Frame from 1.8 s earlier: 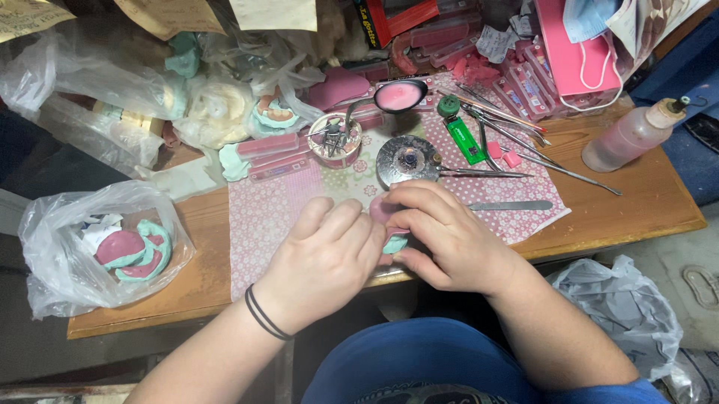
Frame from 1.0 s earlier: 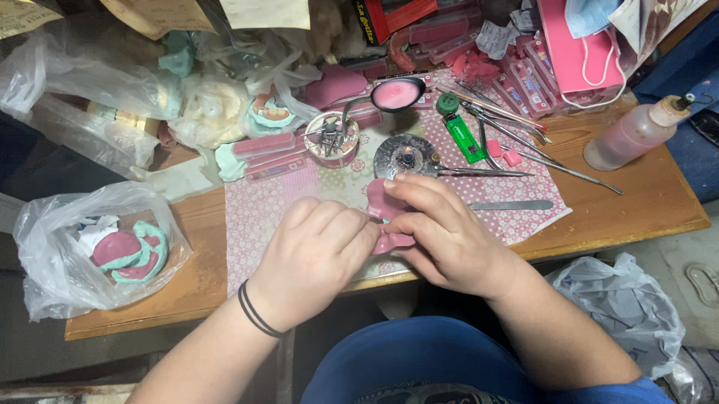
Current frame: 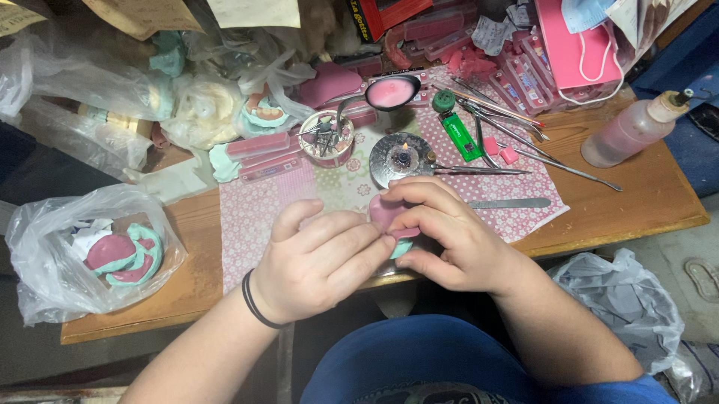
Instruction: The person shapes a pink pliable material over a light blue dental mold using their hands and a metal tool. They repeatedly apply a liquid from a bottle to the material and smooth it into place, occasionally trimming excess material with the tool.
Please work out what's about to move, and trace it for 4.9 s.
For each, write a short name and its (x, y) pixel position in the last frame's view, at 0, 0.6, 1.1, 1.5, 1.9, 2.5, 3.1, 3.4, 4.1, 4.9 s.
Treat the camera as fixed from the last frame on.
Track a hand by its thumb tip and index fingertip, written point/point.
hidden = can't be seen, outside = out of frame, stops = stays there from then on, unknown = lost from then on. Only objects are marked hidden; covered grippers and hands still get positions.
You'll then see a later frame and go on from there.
light blue dental mold covered with pink wax sheet: (393, 227) (391, 226) (383, 228) (385, 228) (390, 225) (400, 238) (397, 238) (391, 236) (387, 232) (337, 221)
squeeze bottle with pink liquid: (629, 131) (629, 131) (629, 131) (629, 131) (629, 131) (629, 131) (629, 131) (629, 131) (629, 131) (610, 139)
left hand: (379, 246)/(391, 244) (394, 286)/(386, 240) (367, 255)/(369, 240) (375, 249)/(366, 244) (360, 232)/(370, 228) (390, 257)/(386, 222) (381, 248)/(380, 224) (371, 225)/(353, 171) (388, 228)/(392, 193) (327, 214)/(335, 192)
right hand: (398, 261)/(396, 231) (397, 257)/(396, 232) (392, 249)/(388, 233) (392, 250)/(389, 236) (392, 245)/(393, 230) (397, 276)/(407, 230) (401, 271)/(406, 233) (396, 264)/(398, 244) (397, 260)/(393, 238) (601, 144)/(613, 122)

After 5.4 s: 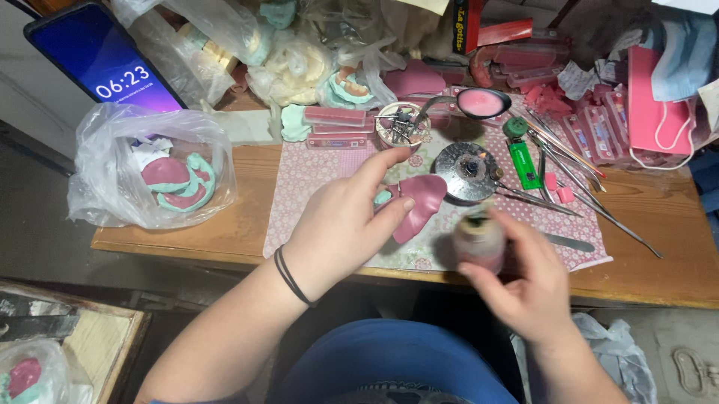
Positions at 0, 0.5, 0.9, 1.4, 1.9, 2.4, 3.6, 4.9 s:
light blue dental mold covered with pink wax sheet: (411, 205) (410, 208) (413, 209) (411, 208) (405, 224) (420, 248) (435, 241) (445, 209)
squeeze bottle with pink liquid: (480, 242) (469, 235) (475, 228) (554, 226) (703, 208) outside outside (701, 214)
left hand: (406, 204)/(408, 153) (406, 207)/(406, 148) (410, 205)/(407, 149) (405, 204)/(402, 145) (408, 202)/(423, 165) (426, 231)/(450, 190) (444, 271)/(436, 239) (438, 216)/(434, 225)
right hand: (464, 268)/(492, 214) (456, 259)/(481, 213) (463, 245)/(488, 202) (534, 241)/(579, 214) (676, 212)/outside (471, 297)/(488, 235) (442, 273)/(445, 236) (652, 216)/(713, 214)

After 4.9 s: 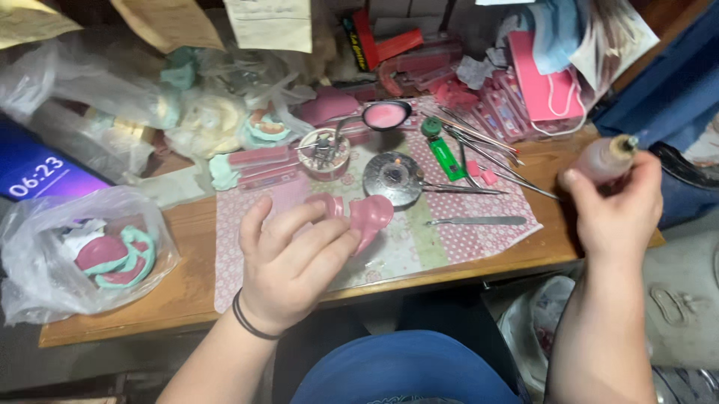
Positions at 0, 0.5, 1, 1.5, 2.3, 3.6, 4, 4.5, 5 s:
light blue dental mold covered with pink wax sheet: (359, 220) (363, 217) (361, 217) (369, 217) (388, 239) (367, 239) (382, 230) (377, 240) (384, 238)
squeeze bottle with pink liquid: (598, 165) (419, 251) (428, 243) (492, 209) (595, 158) stops
left hand: (355, 228)/(353, 237) (359, 237)/(365, 237) (357, 233)/(362, 238) (362, 229)/(367, 238) (387, 252)/(377, 257) (374, 262)/(368, 230) (384, 254)/(386, 246) (381, 260)/(391, 263) (385, 269)/(389, 253)
right hand: (568, 174)/(615, 160) (411, 282)/(423, 225) (417, 266)/(433, 218) (473, 226)/(502, 182) (432, 269)/(424, 206) (388, 250)/(386, 221) (419, 219)/(401, 209) (401, 240)/(399, 240) (407, 232)/(395, 219)

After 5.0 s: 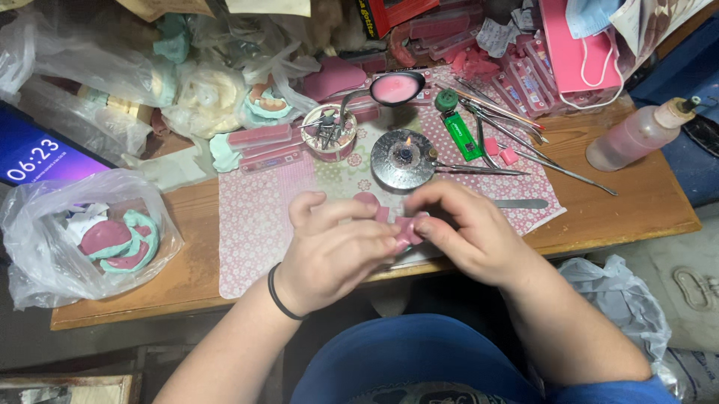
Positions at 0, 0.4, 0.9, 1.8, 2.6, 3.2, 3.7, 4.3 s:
light blue dental mold covered with pink wax sheet: (395, 228) (378, 227) (384, 217) (386, 227) (383, 237) (383, 242) (393, 265) (357, 213)
left hand: (396, 262)/(401, 245) (387, 248)/(378, 216) (387, 244)/(377, 216) (392, 260)/(395, 256) (389, 260)/(373, 217) (396, 267)/(380, 234) (389, 272)/(409, 232) (367, 208)/(358, 182)
right hand: (421, 222)/(408, 206) (392, 252)/(393, 208) (435, 227)/(421, 210) (417, 230)/(415, 225) (390, 263)/(398, 234) (395, 256)/(389, 218) (421, 278)/(394, 265) (616, 144)/(707, 110)

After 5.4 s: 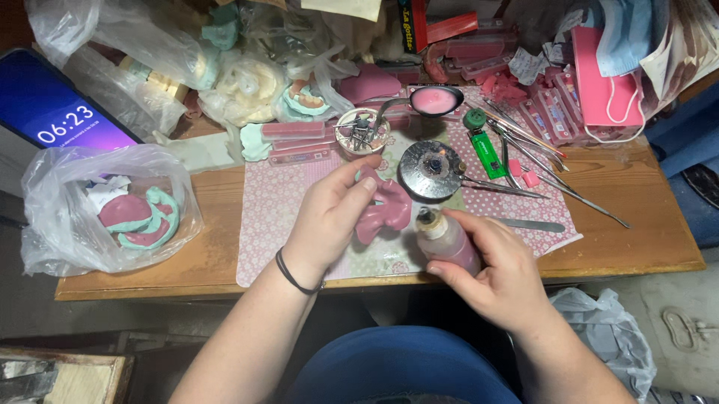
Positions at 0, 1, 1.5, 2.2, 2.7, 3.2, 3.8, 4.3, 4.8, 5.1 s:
light blue dental mold covered with pink wax sheet: (382, 208) (362, 207) (355, 204) (372, 228) stops
squeeze bottle with pink liquid: (445, 242) (635, 168) stops
flat-handled metal scalpel: (520, 223) (520, 223) (495, 218) (482, 227) (459, 248) (449, 254) (452, 255) (466, 245) (452, 256) (452, 257)
left hand: (367, 179)/(378, 154) (375, 204)/(377, 162) (366, 201)/(368, 159) (378, 226)/(375, 200) (380, 234)/(381, 203) stops
right hand: (430, 267)/(446, 214) (624, 172)/(709, 155) (518, 240)/(514, 228) (463, 251)/(482, 220) (417, 242)/(420, 233) (410, 243)/(418, 246) (414, 240)/(422, 246) (428, 236)/(440, 242) (409, 246)/(423, 249) (410, 248)/(420, 251)

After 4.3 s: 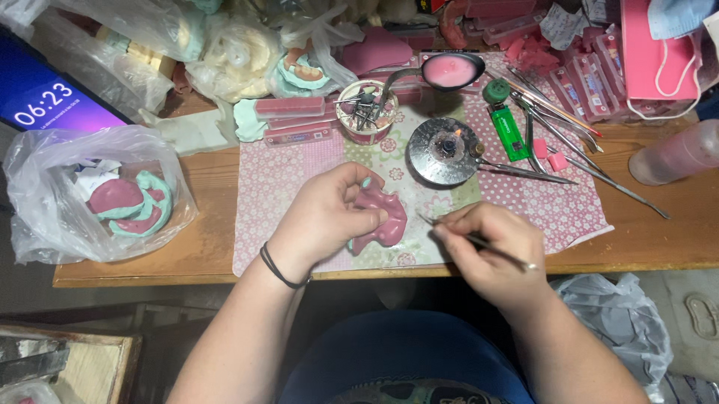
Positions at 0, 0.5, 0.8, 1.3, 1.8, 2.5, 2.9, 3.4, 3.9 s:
squeeze bottle with pink liquid: (677, 155) (677, 155) (677, 155) (677, 155) (677, 155) (677, 155) (669, 175) (456, 232) (486, 222)
flat-handled metal scalpel: (480, 244) (464, 257) (464, 258) (463, 263) (481, 251) outside (710, 216) (504, 263) (541, 256)
left hand: (378, 226)/(385, 192) (382, 226)/(385, 193) (382, 226)/(385, 192) (382, 227)/(385, 191) (378, 228)/(383, 191) (385, 218)/(398, 175) (389, 211)/(399, 175) (387, 228)/(392, 147) (393, 230)/(401, 160)
right hand: (437, 229)/(451, 235) (416, 240)/(431, 244) (417, 242)/(427, 246) (418, 242)/(430, 248) (438, 236)/(452, 240) (715, 173)/outside (638, 190)/(718, 190) (443, 257)/(495, 240) (473, 251)/(529, 236)

